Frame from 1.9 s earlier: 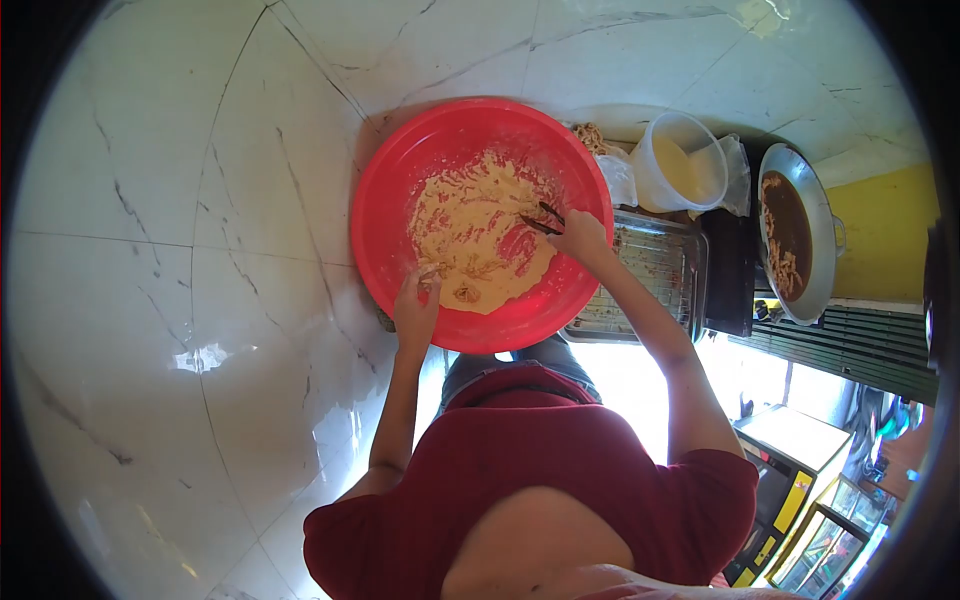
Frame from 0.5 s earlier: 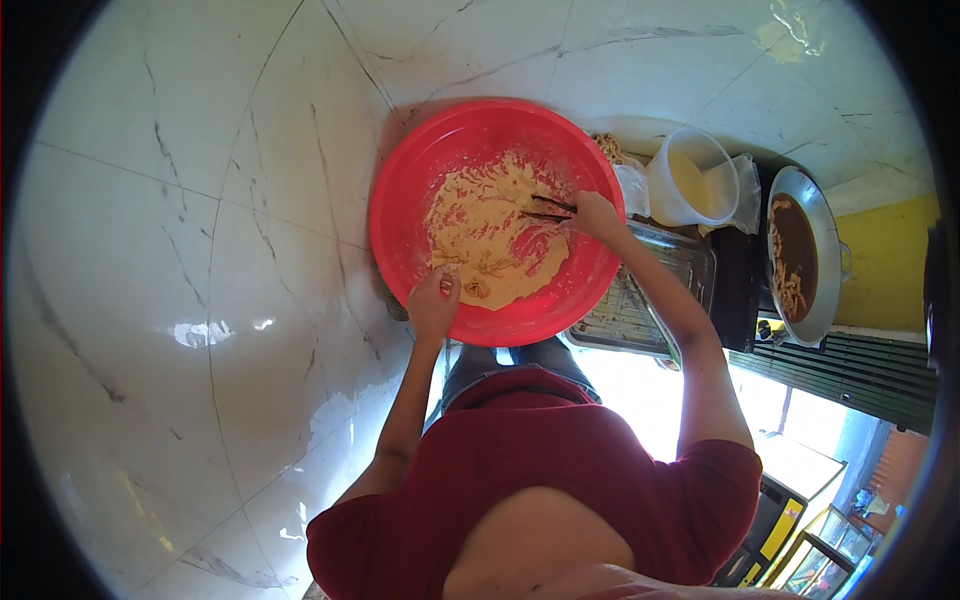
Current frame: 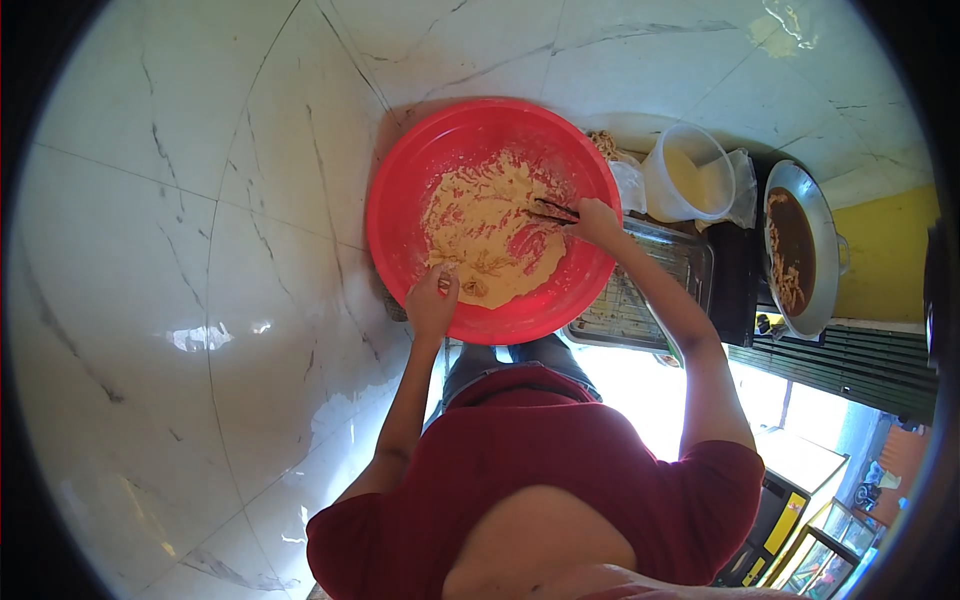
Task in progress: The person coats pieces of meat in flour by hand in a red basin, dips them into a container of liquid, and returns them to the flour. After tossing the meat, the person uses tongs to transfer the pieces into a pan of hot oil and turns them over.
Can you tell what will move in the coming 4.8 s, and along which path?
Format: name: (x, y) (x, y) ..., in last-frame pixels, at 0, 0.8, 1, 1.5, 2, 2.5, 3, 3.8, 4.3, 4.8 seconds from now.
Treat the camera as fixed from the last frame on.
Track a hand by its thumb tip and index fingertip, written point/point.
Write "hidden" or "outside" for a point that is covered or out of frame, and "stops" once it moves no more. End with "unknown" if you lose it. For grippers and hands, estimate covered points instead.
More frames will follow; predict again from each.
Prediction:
black kitchen tongs: (557, 213) (550, 203) (554, 206) (564, 209) (557, 205) (539, 195) (540, 203) (557, 236) (721, 185) (680, 180)
small strip of meat: hidden hidden hidden hidden hidden hidden (510, 194) (510, 212) (704, 140) (672, 169)
left hand: (454, 276)/(447, 266) (455, 277)/(448, 266) (455, 276)/(449, 266) (455, 276)/(447, 265) (454, 276)/(449, 267) (454, 277)/(449, 266) (454, 276)/(447, 267) (458, 269)/(450, 257) (577, 215)/(573, 201) (658, 176)/(648, 148)
right hand: (568, 231)/(574, 216) (560, 226)/(563, 211) (563, 224)/(564, 210) (576, 226)/(578, 212) (576, 219)/(578, 206) (551, 210)/(556, 198) (549, 217)/(553, 207) (568, 257)/(569, 234) (719, 212)/(728, 197) (683, 190)/(690, 183)

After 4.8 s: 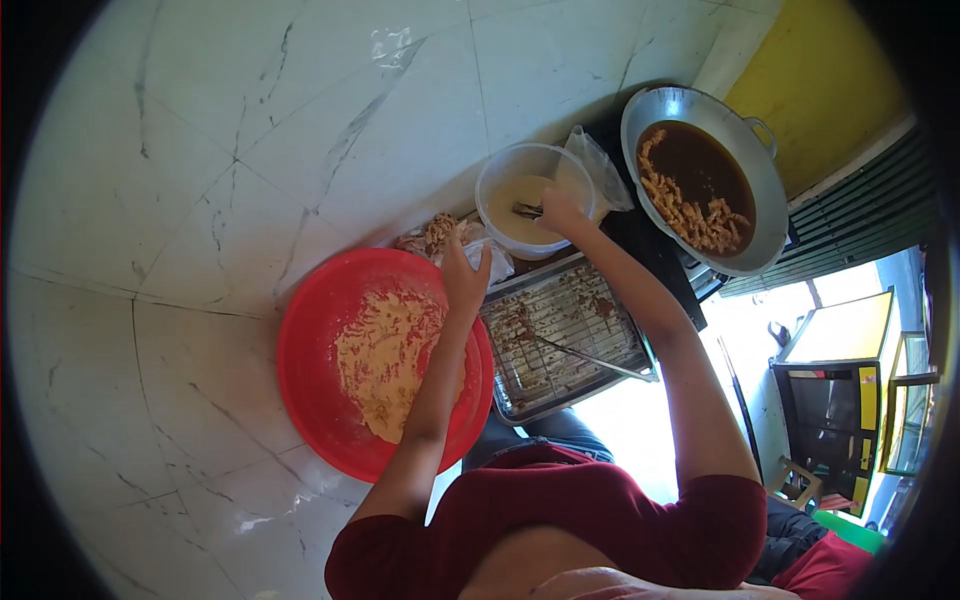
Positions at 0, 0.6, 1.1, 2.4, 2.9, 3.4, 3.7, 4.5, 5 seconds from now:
black kitchen tongs: (531, 211) (546, 200) (537, 207) (564, 241) (557, 246) (472, 323) (430, 396) (409, 341) (405, 319)
small strip of meat: (516, 207) (507, 181) (501, 185) (527, 198) (521, 202) (411, 301) (398, 411) hidden hidden
left hand: (486, 244)/(459, 224) (486, 246)/(456, 228) (486, 246)/(464, 227) (486, 247)/(471, 229) (484, 248)/(472, 231) (362, 403)/(353, 393) (344, 454)/(333, 447) (360, 449)/(350, 445) (359, 449)/(352, 446)
right hand: (538, 221)/(544, 206) (560, 224)/(567, 204) (551, 227)/(557, 208) (570, 270)/(581, 243) (563, 275)/(573, 252) (497, 354)/(499, 322) (455, 408)/(442, 382) (427, 358)/(425, 335) (420, 332)/(421, 316)

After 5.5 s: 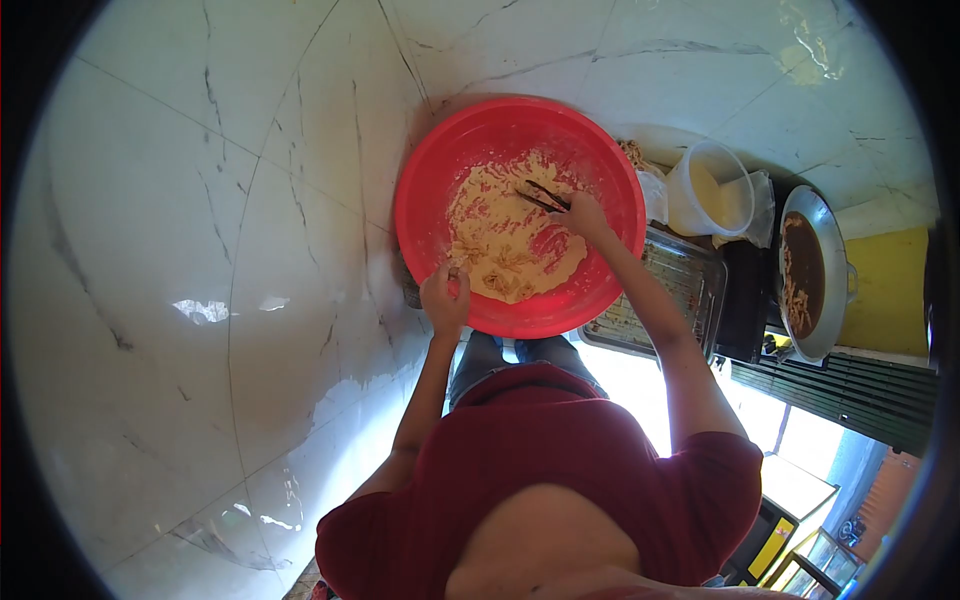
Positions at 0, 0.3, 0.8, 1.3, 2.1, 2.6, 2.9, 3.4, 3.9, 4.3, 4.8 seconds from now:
black kitchen tongs: (546, 196) (554, 192) (640, 189) (711, 191) (746, 215) (730, 223) (727, 194) (727, 201) (722, 228) (701, 218) (574, 273)
small strip of meat: hidden (525, 176) (600, 143) (700, 176) (741, 169) (727, 177) (717, 162) (719, 157) (719, 180) (679, 167) (536, 275)
left hand: (463, 271)/(457, 261) (463, 272)/(455, 262) (476, 258)/(468, 249) (651, 214)/(648, 197) (671, 213)/(667, 195) (671, 213)/(668, 197) (671, 213)/(668, 200) (672, 211)/(670, 201) (672, 210)/(671, 200) (561, 217)/(564, 209) (471, 278)/(474, 273)
right hand: (553, 215)/(559, 205) (562, 213)/(565, 202) (651, 223)/(656, 201) (716, 206)/(723, 202) (750, 239)/(754, 229) (735, 246)/(738, 238) (732, 214)/(739, 205) (730, 225)/(738, 214) (725, 248)/(732, 237) (709, 249)/(710, 236) (599, 294)/(587, 264)

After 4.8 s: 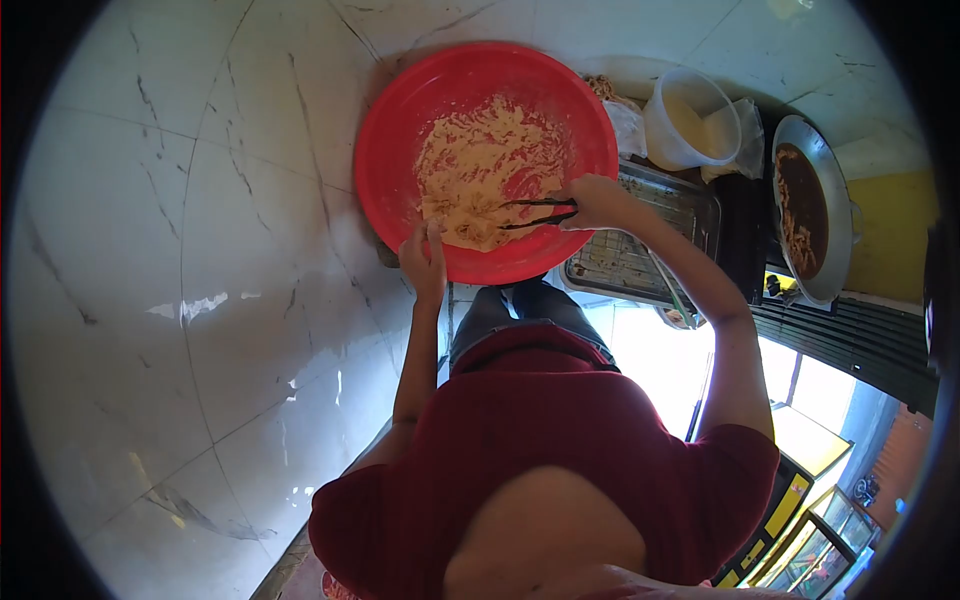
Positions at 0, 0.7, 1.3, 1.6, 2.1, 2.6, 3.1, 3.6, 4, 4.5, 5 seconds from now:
black kitchen tongs: (543, 211) (549, 196) (699, 140) (676, 132) (661, 138) stops
heap of flour-coated meat pieces: (471, 219) (471, 219) (471, 219) (471, 219) (471, 219) (471, 219) (470, 216) (464, 209) (446, 201) (434, 180) (465, 191)
left hand: (431, 226)/(436, 222) (430, 224)/(440, 223) (577, 277)/(568, 233) (588, 263)/(573, 216) (513, 212)/(505, 198) (410, 201)/(412, 194) (407, 201)/(412, 197) (406, 200)/(415, 198) (404, 199)/(412, 199) (401, 196)/(409, 196) (434, 171)/(428, 185)
right hand: (569, 231)/(554, 200) (574, 220)/(567, 192) (700, 172)/(723, 124) (680, 160)/(694, 114) (573, 141)/(578, 139) (531, 208)/(535, 201) (499, 221)/(501, 223) (486, 211)/(491, 217) (434, 206)/(437, 220) (437, 184)/(441, 182) (489, 174)/(493, 194)

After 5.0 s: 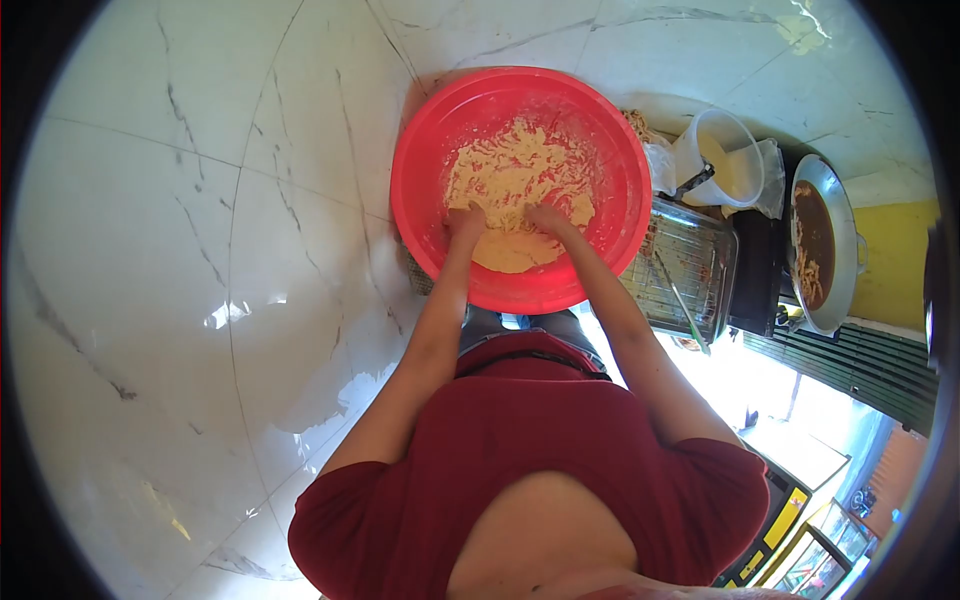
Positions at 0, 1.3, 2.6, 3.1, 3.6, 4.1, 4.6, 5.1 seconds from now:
heap of flour-coated meat pieces: (507, 226) (521, 241) (506, 235) (529, 249) (519, 228) (505, 240) (535, 218) (492, 242)
left hand: (468, 199)/(460, 212) (505, 208)/(506, 230) (490, 214)/(483, 218) (521, 215)/(529, 231) (495, 194)/(506, 210) (488, 230)/(478, 238) (520, 197)/(520, 214) (478, 220)/(474, 227)
right hand: (522, 204)/(525, 224) (516, 213)/(525, 228) (498, 222)/(508, 221) (521, 208)/(523, 223) (528, 185)/(533, 199) (514, 230)/(531, 231) (533, 190)/(534, 204) (486, 242)/(497, 234)

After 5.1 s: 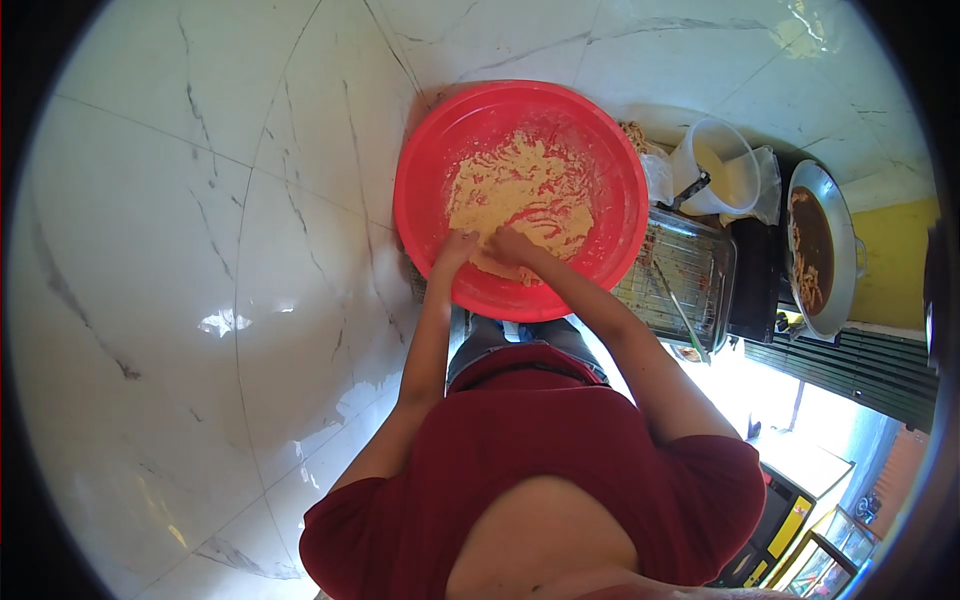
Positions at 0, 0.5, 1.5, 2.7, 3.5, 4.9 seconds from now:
heap of flour-coated meat pieces: (492, 252) (536, 252) (484, 258) (494, 248) (519, 231) (522, 254)
left hand: (479, 231)/(475, 238) (525, 230)/(523, 249) (469, 224)/(461, 227) (471, 231)/(462, 234) (514, 222)/(514, 223) (505, 244)/(492, 248)
right hand: (487, 253)/(498, 245) (533, 229)/(539, 232) (478, 275)/(493, 264) (491, 235)/(501, 236) (538, 207)/(533, 213) (533, 228)/(545, 232)

